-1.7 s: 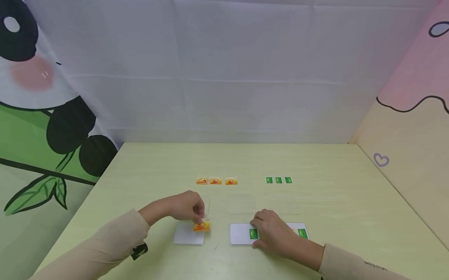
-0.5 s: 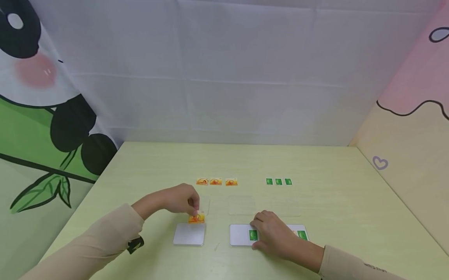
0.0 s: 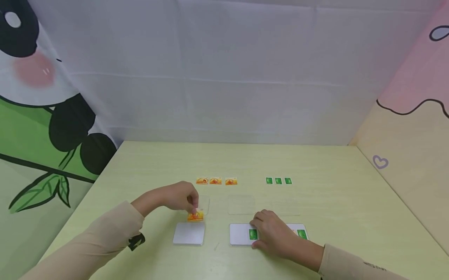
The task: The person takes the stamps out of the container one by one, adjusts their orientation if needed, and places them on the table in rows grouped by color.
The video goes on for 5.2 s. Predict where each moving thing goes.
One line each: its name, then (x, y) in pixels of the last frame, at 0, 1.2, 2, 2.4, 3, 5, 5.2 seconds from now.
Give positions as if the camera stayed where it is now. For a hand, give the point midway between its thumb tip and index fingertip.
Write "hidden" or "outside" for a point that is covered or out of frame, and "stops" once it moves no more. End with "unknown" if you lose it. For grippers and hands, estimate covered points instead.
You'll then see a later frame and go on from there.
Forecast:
orange stamp: (195, 216) (194, 211) (192, 207) (191, 205) (191, 201) (188, 194) (188, 194)
left hand: (189, 211) (188, 207) (186, 202) (185, 200) (185, 197) (183, 190) (183, 190)

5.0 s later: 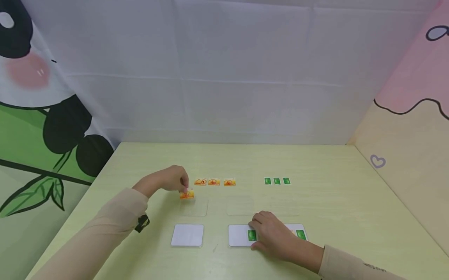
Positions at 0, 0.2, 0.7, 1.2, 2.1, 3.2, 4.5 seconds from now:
orange stamp: (187, 195) (187, 195) (185, 195) (185, 193) (185, 189) (186, 185) (187, 182)
left hand: (181, 191) (181, 191) (180, 191) (180, 189) (180, 186) (181, 182) (180, 179)

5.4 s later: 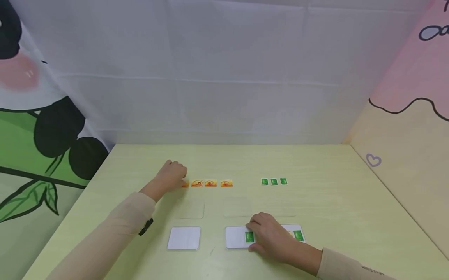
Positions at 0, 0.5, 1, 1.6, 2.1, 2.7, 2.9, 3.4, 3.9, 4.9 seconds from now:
left hand: (178, 181) (188, 179) (194, 184) (198, 192) (203, 196) (210, 200) (212, 202) (214, 208) (216, 211) (223, 216)

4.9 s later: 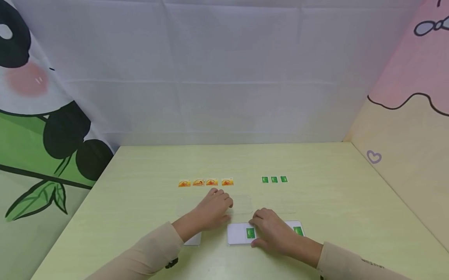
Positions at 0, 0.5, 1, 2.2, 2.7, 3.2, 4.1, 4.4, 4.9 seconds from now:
green stamp: (250, 233) (250, 233) (250, 233) (250, 233) (250, 233) (259, 212) (259, 211) (258, 212) (254, 211)
left hand: (224, 212) (228, 216) (232, 218) (244, 212) (248, 213) stops
right hand: (244, 233) (244, 232) (245, 231) (251, 215) stops

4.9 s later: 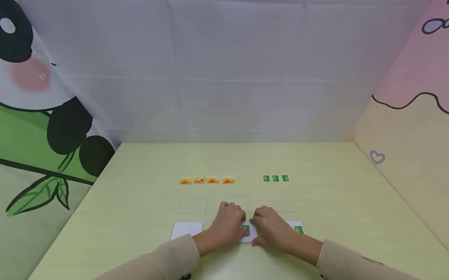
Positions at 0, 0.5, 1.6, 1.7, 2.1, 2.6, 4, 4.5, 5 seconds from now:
green stamp: (246, 229) (242, 228) (242, 226) (241, 225) (240, 225) (242, 225) (242, 217) (243, 214) (243, 208)
left hand: (240, 228) (239, 226) (238, 224) (237, 224) (237, 223) (238, 222) (236, 213) (237, 209) (237, 204)

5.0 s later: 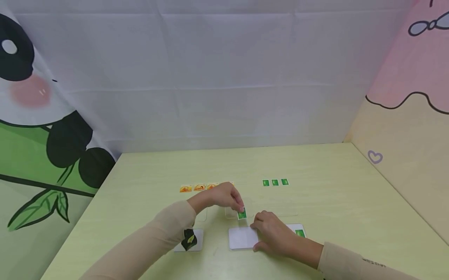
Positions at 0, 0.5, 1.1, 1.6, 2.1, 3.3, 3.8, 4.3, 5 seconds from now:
green stamp: (242, 213) (241, 204) (241, 203) (242, 202) (243, 201) (243, 198) (246, 194) (247, 190) (249, 187)
left hand: (236, 209) (236, 201) (237, 200) (237, 198) (238, 198) (238, 195) (242, 192) (242, 188) (244, 184)

